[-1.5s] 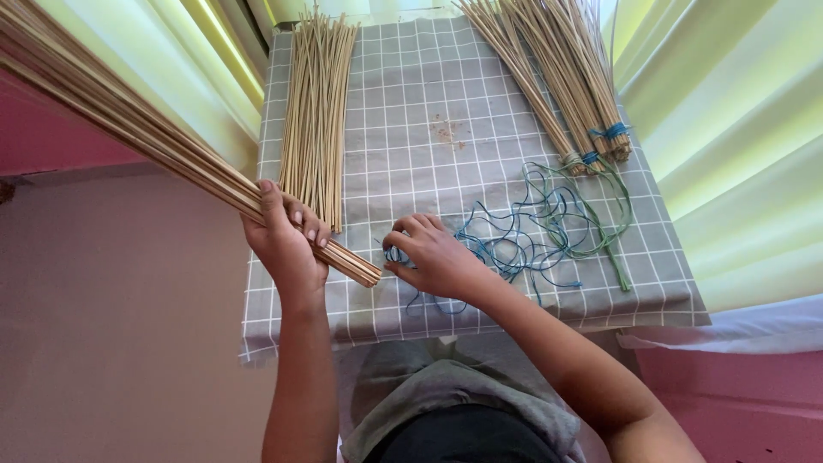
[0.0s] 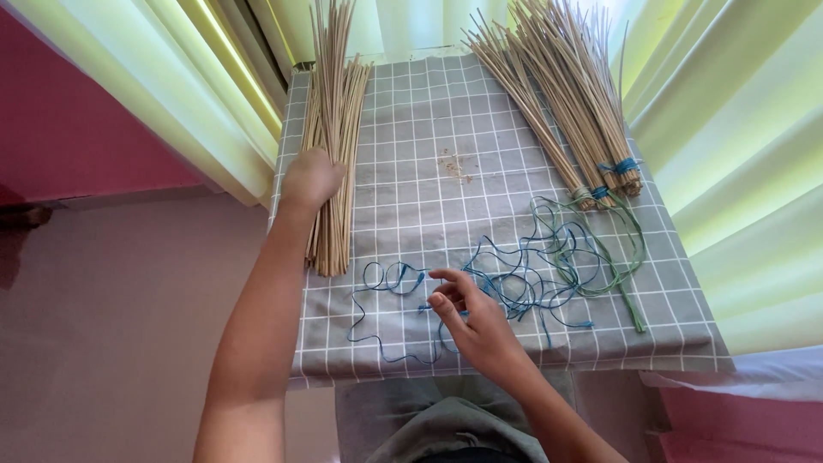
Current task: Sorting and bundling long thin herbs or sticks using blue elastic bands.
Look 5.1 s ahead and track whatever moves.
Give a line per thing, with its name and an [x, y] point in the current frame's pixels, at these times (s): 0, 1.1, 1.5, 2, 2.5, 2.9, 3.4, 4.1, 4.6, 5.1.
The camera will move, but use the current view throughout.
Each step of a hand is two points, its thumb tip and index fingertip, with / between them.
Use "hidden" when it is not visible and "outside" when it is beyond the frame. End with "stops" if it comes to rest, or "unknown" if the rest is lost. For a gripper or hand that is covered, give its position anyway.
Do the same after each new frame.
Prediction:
bundle of thin sticks: [331, 103] [329, 152] hidden hidden hidden hidden hidden hidden hidden hidden
bundle of thin sticks: [532, 121] [532, 121] [532, 121] [532, 121] [532, 121] [532, 121] [530, 112] [548, 88] [596, 62] [682, 44]
pale string tie: [581, 197] [581, 197] [581, 197] [581, 197] [581, 197] [581, 197] hidden hidden hidden [604, 174]
left hand: [337, 167]/[327, 177] [355, 173]/[305, 155] [374, 174]/[322, 134] [355, 174]/[318, 141] [368, 173]/[324, 134] [362, 174]/[346, 137] [387, 197]/[385, 182] [449, 279]/[453, 262] [502, 297]/[501, 265] [502, 266]/[505, 240]
right hand: [435, 299]/[430, 277] [433, 308]/[424, 296] [432, 305]/[425, 291] [429, 308]/[420, 302] [429, 310]/[421, 305] [447, 289]/[438, 285] [543, 155]/[571, 151] [560, 131]/[576, 129] [589, 112]/[592, 108] [653, 94]/[634, 76]

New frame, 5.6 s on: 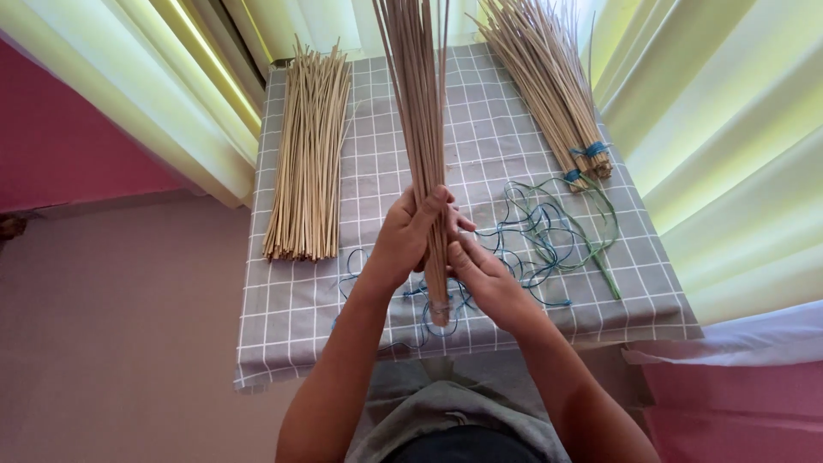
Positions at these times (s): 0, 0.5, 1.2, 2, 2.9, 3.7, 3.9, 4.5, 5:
bundle of thin sticks: [423, 135] [394, 136] [419, 138] [225, 173] [221, 188] [221, 179] [228, 169] [211, 191] [234, 162]
pale string tie: [440, 309] [420, 304] [415, 308] [426, 252] [434, 251] [436, 250] [432, 254] [426, 246] [435, 255]
left hand: [441, 185]/[454, 198] [406, 168]/[424, 183] [429, 176]/[440, 193] [308, 195]/[327, 192] [312, 205]/[324, 200] [330, 208]/[338, 201] [323, 200]/[335, 192] [305, 207]/[318, 200] [348, 208]/[363, 203]
right hand: [452, 243]/[429, 227] [435, 293]/[422, 280] [431, 312]/[425, 305] [453, 260]/[442, 259] [469, 236]/[402, 245] [417, 262]/[416, 230] [433, 248]/[424, 236] [439, 254]/[420, 237] [412, 263]/[407, 235]

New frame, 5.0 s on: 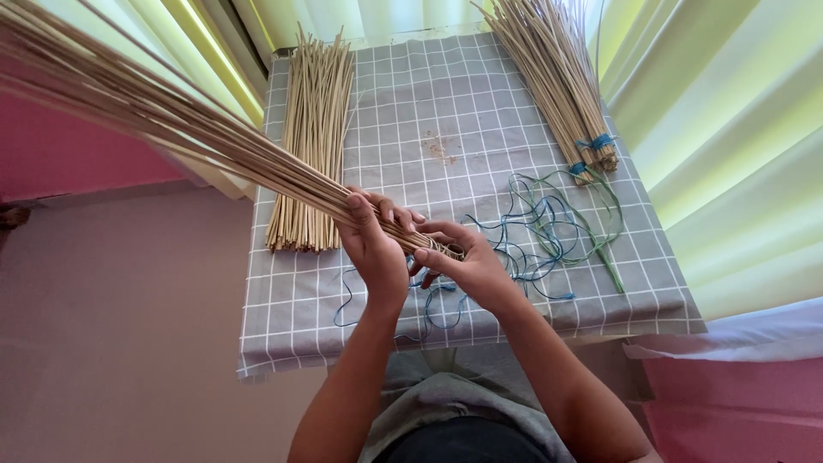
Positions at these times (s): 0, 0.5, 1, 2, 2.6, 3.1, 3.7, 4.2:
bundle of thin sticks: [238, 152] [204, 160] [240, 145] [357, 140] [313, 116] [305, 121] [306, 126] hidden
pile of loose sticks: [312, 139] [312, 139] [312, 139] [312, 139] [312, 139] [312, 139] [312, 139] [326, 117]
pale string tie: [440, 247] [472, 247] [438, 266] [378, 299] stops
left hand: [353, 199]/[368, 194] [282, 179]/[300, 175] [303, 184]/[322, 190] [397, 185]/[410, 192] [332, 147]/[317, 158] [310, 140]/[305, 151] [329, 146]/[290, 130] [346, 149]/[300, 143]
right hand: [417, 255]/[412, 227] [451, 259]/[453, 233] [392, 294]/[386, 259] [414, 267]/[410, 270] [388, 277]/[396, 243] [393, 281]/[390, 261] [393, 283]/[387, 265] [391, 284]/[385, 267]

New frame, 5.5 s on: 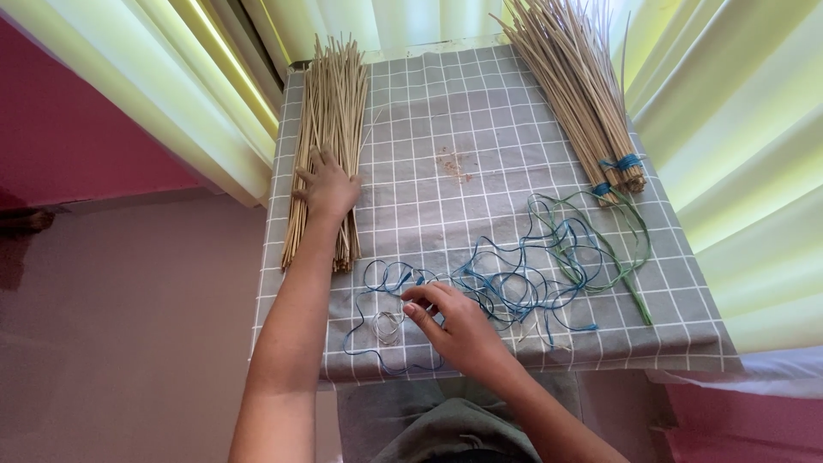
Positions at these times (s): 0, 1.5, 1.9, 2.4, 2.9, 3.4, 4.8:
bundle of thin sticks: [571, 96] [571, 96] [571, 96] [571, 96] [571, 96] [571, 96] [451, 146]
blue string tie: [607, 165] [607, 165] [607, 165] [607, 165] [607, 165] [607, 165] [493, 313]
left hand: [361, 173]/[322, 145] [350, 170]/[344, 145] [350, 168]/[342, 143] [373, 172]/[373, 166] [373, 179]/[368, 179] [384, 183]/[380, 172] [439, 206]/[496, 179]
right hand: [407, 309]/[404, 301] [407, 313]/[401, 307] [407, 314]/[401, 308] [407, 313]/[401, 308] [415, 315]/[407, 308] [639, 112]/[648, 118] [496, 247]/[472, 256]

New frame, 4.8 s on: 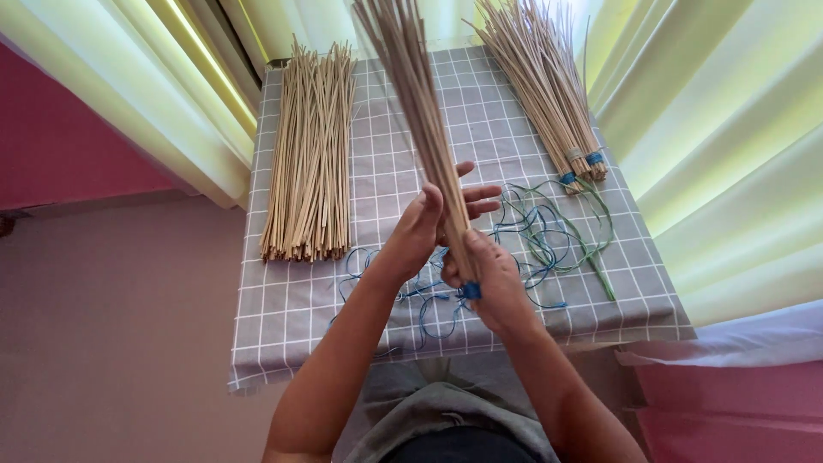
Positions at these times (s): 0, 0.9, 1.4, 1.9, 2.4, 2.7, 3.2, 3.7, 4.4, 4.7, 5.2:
bundle of thin sticks: [428, 135] [393, 141] [417, 141] [392, 151] [299, 144] [281, 142] [207, 184] [184, 223] [198, 186] [198, 192] [185, 199]
blue string tie: [471, 291] [418, 295] [413, 302] [409, 290] [430, 265] [433, 262] [429, 239] [417, 233] [421, 245] [424, 245] [431, 229]
left hand: [418, 185]/[470, 164] [414, 169]/[427, 189] [431, 182]/[441, 202] [400, 169]/[417, 185] [349, 165]/[369, 178] [345, 170]/[367, 180] [339, 193]/[343, 190] [339, 206]/[351, 208] [294, 192]/[321, 199] [302, 195]/[327, 201] [277, 195]/[303, 200]
right hand: [472, 227]/[450, 237] [435, 296]/[424, 287] [426, 306]/[419, 298] [436, 293]/[437, 287] [464, 254]/[445, 253] [457, 240]/[412, 246] [425, 261]/[436, 269] [432, 255]/[421, 259] [451, 249]/[439, 242] [427, 276]/[452, 199] [464, 238]/[453, 230]

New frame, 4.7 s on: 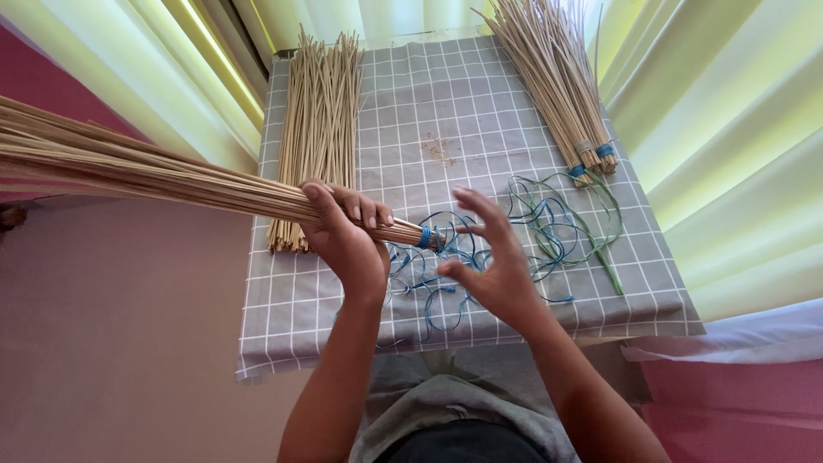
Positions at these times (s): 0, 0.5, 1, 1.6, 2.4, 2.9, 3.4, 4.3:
bundle of thin sticks: [206, 184] [193, 190] [177, 204] [217, 181] [217, 168] [377, 142] [339, 122] [314, 126]
blue string tie: [431, 239] [438, 223] [515, 218] [430, 237] [492, 255] stops
left hand: [309, 187]/[334, 194] [285, 187]/[310, 192] [242, 183]/[269, 191] [335, 190]/[344, 187] [306, 181]/[325, 195] [434, 200]/[439, 225] [368, 163]/[349, 182] [337, 150]/[313, 163]
right hand: [434, 271]/[460, 193] [471, 233]/[460, 224] [528, 211]/[525, 198] [437, 250]/[439, 192] [511, 247]/[514, 210] [416, 283]/[423, 290] [376, 281]/[382, 253] [398, 295]/[388, 284]

